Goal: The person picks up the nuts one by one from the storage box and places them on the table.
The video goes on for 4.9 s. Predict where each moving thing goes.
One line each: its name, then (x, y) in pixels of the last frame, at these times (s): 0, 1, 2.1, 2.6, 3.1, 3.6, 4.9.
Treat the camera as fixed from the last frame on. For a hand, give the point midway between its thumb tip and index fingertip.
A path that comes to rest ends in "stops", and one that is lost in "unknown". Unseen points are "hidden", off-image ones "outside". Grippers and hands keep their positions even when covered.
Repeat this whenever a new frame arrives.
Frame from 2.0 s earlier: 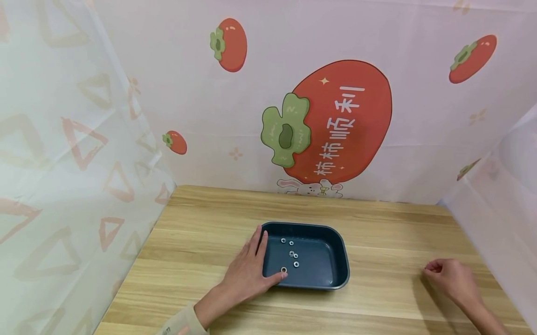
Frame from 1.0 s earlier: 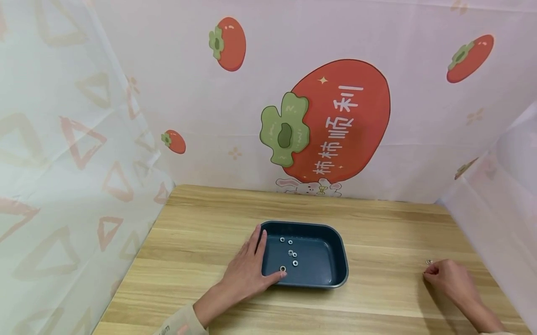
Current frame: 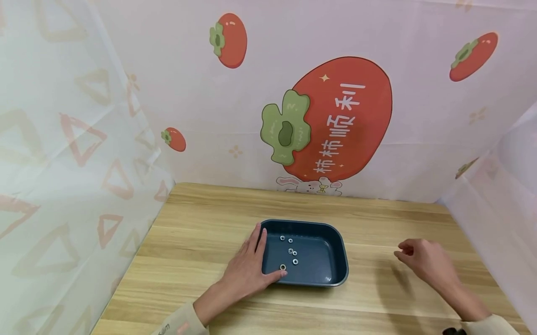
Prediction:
right hand: (395, 254) (349, 239) (311, 251) (304, 257) (296, 263) stops

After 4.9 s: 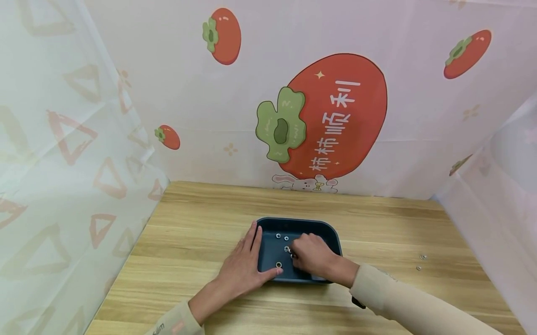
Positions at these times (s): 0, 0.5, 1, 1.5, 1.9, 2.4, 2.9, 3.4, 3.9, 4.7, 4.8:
silver hex nut: (293, 256) (294, 253) (297, 249) (300, 246) (299, 243) (303, 238) (315, 233) (327, 234) (337, 234) (352, 235) (354, 235)
right hand: (289, 259) (289, 256) (291, 251) (295, 249) (295, 248) (300, 243) (310, 237) (324, 236) (333, 237) (348, 238) (350, 238)

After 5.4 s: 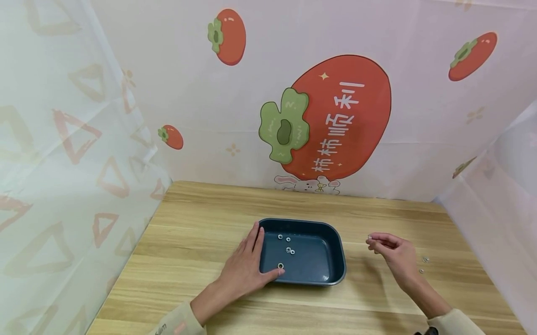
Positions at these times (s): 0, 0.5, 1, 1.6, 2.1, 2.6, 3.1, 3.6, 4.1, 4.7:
silver hex nut: (370, 237) (381, 240) (394, 240) (404, 244) (404, 249) (403, 252) (403, 254) (403, 256) (404, 256) hidden
right hand: (367, 240) (376, 242) (390, 243) (402, 248) (403, 252) (402, 254) (402, 256) (403, 259) (404, 259) (393, 247)

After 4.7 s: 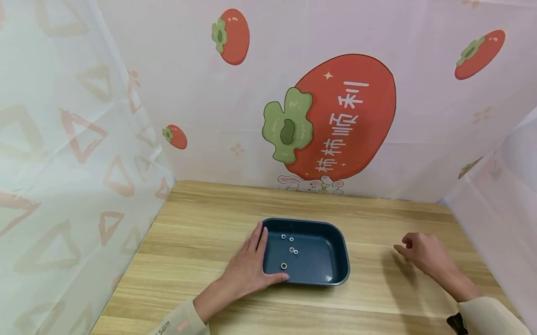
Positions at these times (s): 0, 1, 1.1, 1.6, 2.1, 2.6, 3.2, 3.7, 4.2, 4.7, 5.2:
large brass-colored nut: (284, 266) (284, 266) (284, 266) (284, 266) (284, 266) (284, 266) (284, 266) (284, 266) (284, 266) (286, 258) (291, 244)
right hand: (397, 248) (341, 240) (335, 241) (312, 246) (295, 255) (285, 266) (279, 269) (278, 269) (278, 269) (282, 261) (287, 248)

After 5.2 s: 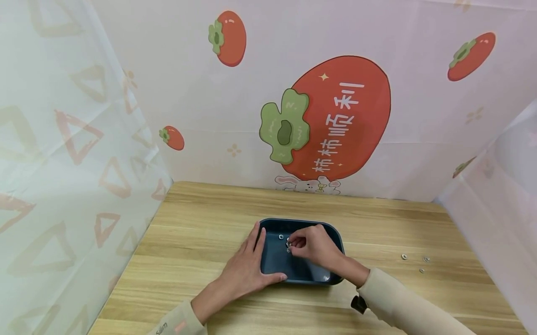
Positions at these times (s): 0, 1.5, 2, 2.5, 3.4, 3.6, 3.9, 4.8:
large brass-colored nut: (289, 244) (314, 229) (333, 230) (356, 232) (390, 243) (397, 245) (405, 248) (415, 255)
right hand: (285, 248) (311, 233) (329, 233) (352, 236) (387, 247) (393, 249) (401, 251) (413, 260)

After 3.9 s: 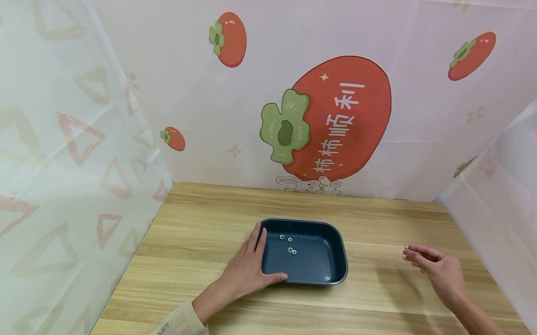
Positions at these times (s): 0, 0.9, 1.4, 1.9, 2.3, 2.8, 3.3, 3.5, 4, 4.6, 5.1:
large brass-colored nut: (406, 248) (416, 255) (416, 259) (413, 266) (410, 269) (412, 270) (412, 270) (412, 270) (411, 271) (411, 271) hidden
right hand: (402, 251) (414, 259) (416, 264) (410, 270) (410, 272) (411, 273) (411, 274) (412, 274) (404, 260) (380, 246) (359, 238)

